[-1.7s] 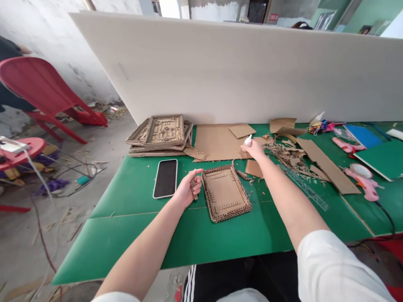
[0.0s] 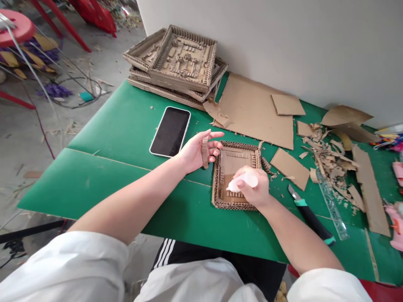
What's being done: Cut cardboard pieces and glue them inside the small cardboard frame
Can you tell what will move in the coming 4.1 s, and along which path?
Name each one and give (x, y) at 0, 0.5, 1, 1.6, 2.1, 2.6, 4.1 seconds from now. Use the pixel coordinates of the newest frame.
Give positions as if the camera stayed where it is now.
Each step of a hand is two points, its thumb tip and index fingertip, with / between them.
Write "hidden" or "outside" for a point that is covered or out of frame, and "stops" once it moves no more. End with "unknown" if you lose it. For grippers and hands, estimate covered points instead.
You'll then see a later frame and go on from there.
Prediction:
white glue bottle: (243, 182) (253, 180) (245, 175) (256, 170) (250, 183) (242, 179) (239, 180)
right hand: (235, 179)/(236, 183) (234, 177)/(241, 179) (228, 181)/(234, 170) (236, 172)/(241, 166) (244, 179)/(230, 174) (235, 177)/(234, 179) (230, 179)/(233, 181)

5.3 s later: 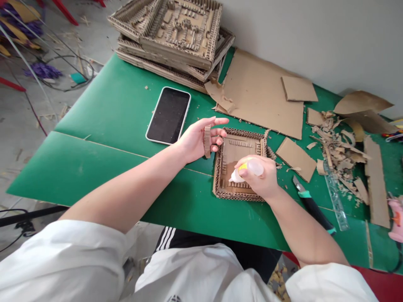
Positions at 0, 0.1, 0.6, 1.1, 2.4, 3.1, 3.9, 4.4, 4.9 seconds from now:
white glue bottle: (247, 170) (249, 170) (252, 159) (252, 165) (244, 170) (244, 169) (245, 168) (246, 165) (246, 161)
right hand: (237, 168)/(237, 171) (242, 166)/(239, 170) (245, 163)/(242, 147) (247, 158)/(240, 161) (234, 171)/(237, 171) (233, 171)/(238, 170) (234, 169)/(238, 169) (236, 168)/(240, 166) (234, 163)/(239, 162)

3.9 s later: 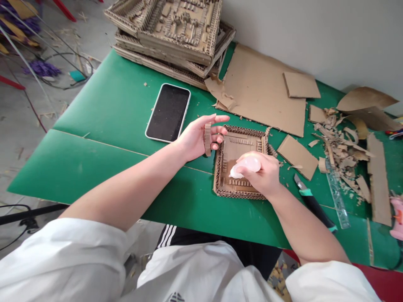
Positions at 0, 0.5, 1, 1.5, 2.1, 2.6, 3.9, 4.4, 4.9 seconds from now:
white glue bottle: (246, 166) (247, 163) (247, 159) (247, 152) (248, 142) (249, 134) (249, 129) (249, 133) (248, 143)
right hand: (235, 167)/(239, 167) (236, 166)/(241, 164) (234, 161)/(239, 159) (234, 153)/(240, 153) (237, 139)/(241, 142) (238, 130)/(245, 137) (239, 123)/(247, 129) (238, 131)/(245, 134) (237, 141)/(242, 143)

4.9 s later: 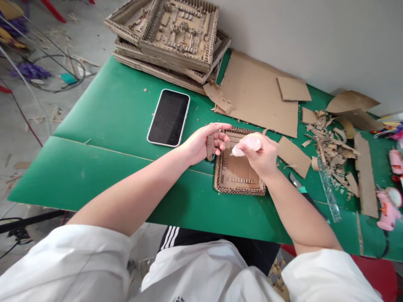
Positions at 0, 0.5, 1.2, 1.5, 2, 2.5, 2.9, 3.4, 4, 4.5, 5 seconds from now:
white glue bottle: (247, 146) (249, 166) (247, 168) (246, 168) (247, 167) (247, 160) (247, 156) (248, 152) (247, 147) (246, 144) (246, 140)
right hand: (237, 145)/(241, 146) (240, 168)/(243, 163) (240, 170)/(241, 166) (237, 171)/(240, 167) (238, 169)/(241, 165) (239, 161)/(241, 159) (238, 157)/(240, 155) (238, 152)/(241, 152) (238, 145)/(242, 147) (238, 141)/(242, 143) (238, 137)/(242, 139)

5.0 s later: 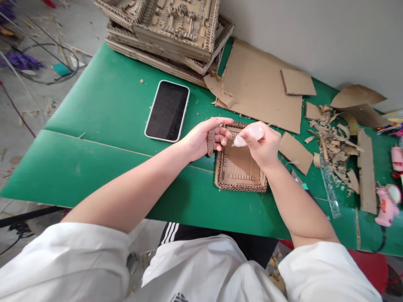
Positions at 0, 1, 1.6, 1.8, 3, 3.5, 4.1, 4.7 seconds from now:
white glue bottle: (249, 135) (249, 129) (248, 144) (249, 142) (249, 148) (250, 154) (250, 156) (249, 168)
right hand: (240, 132)/(243, 135) (241, 125)/(246, 128) (239, 141)/(243, 143) (240, 140)/(243, 142) (240, 148)/(244, 147) (239, 155)/(243, 152) (238, 157)/(243, 154) (238, 170)/(242, 164)

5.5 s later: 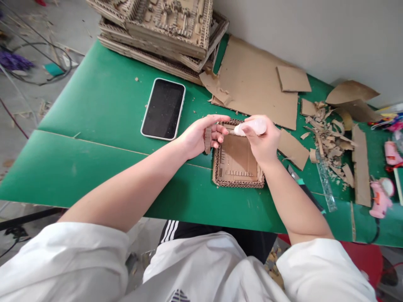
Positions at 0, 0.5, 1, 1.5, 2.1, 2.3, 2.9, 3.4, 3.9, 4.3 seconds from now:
white glue bottle: (250, 128) (295, 108) (296, 121) (281, 124) (285, 124) stops
small corrugated cardboard strip: (208, 140) (206, 134) (213, 125) (216, 135) (240, 142) (238, 149) (233, 154) stops
left hand: (220, 117)/(230, 119) (218, 115)/(229, 120) (215, 118)/(229, 116) (222, 126)/(233, 121) (242, 153)/(234, 117) (232, 141)/(232, 121) (222, 177)/(226, 176) (223, 180)/(226, 178) (225, 180)/(231, 172) (228, 181)/(229, 171)
right hand: (242, 127)/(246, 123) (288, 116)/(299, 110) (286, 124)/(292, 118) (267, 132)/(284, 118) (234, 143)/(233, 145) (247, 135)/(244, 141) (231, 137)/(237, 144) (229, 138)/(233, 144) stops

